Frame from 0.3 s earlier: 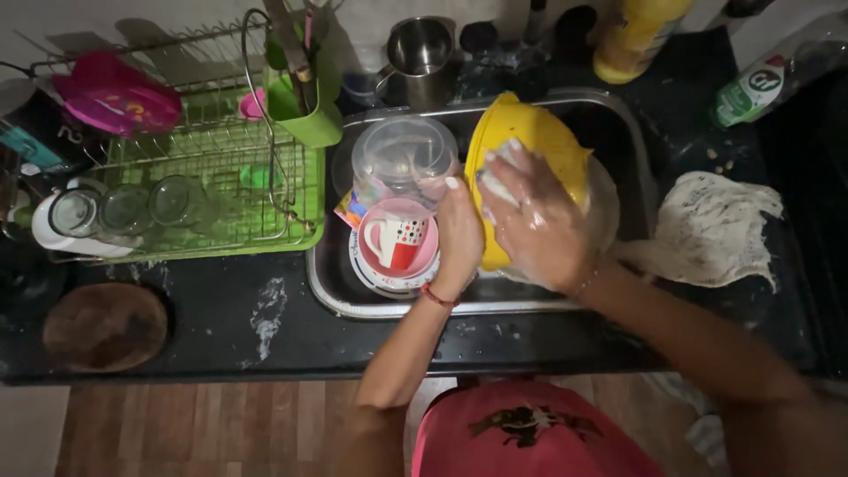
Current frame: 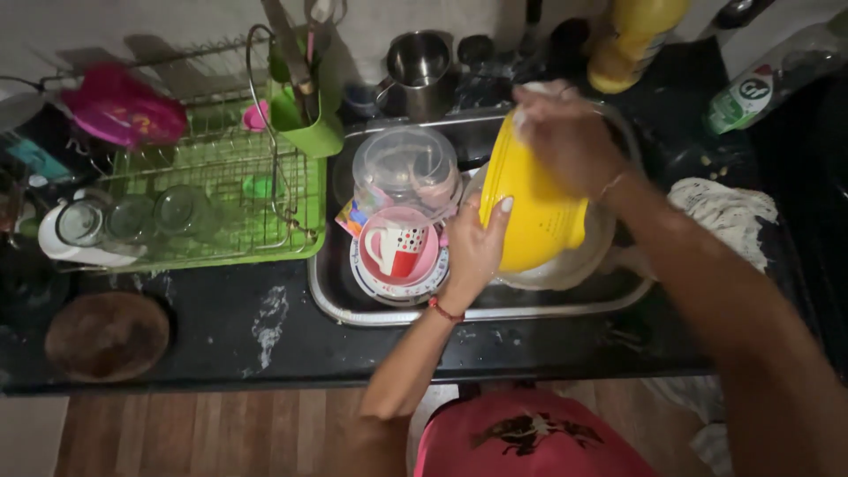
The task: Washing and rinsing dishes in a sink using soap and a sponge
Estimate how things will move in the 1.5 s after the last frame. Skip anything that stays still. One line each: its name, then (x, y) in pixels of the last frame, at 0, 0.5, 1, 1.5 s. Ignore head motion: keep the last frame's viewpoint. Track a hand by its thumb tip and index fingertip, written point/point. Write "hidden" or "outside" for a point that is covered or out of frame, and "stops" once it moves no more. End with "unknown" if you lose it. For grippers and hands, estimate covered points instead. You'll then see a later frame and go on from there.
yellow plastic colander: (533, 196) (482, 194) (492, 178) (480, 208)
soapy white sponge: (534, 106) (567, 146) (470, 182) (535, 117)
left hand: (505, 201)/(496, 213) (403, 174)/(428, 169) (424, 188)/(436, 191) (393, 185)/(416, 184)
right hand: (537, 138)/(524, 130) (565, 137)/(558, 134) (459, 214)/(444, 193) (526, 111)/(519, 101)

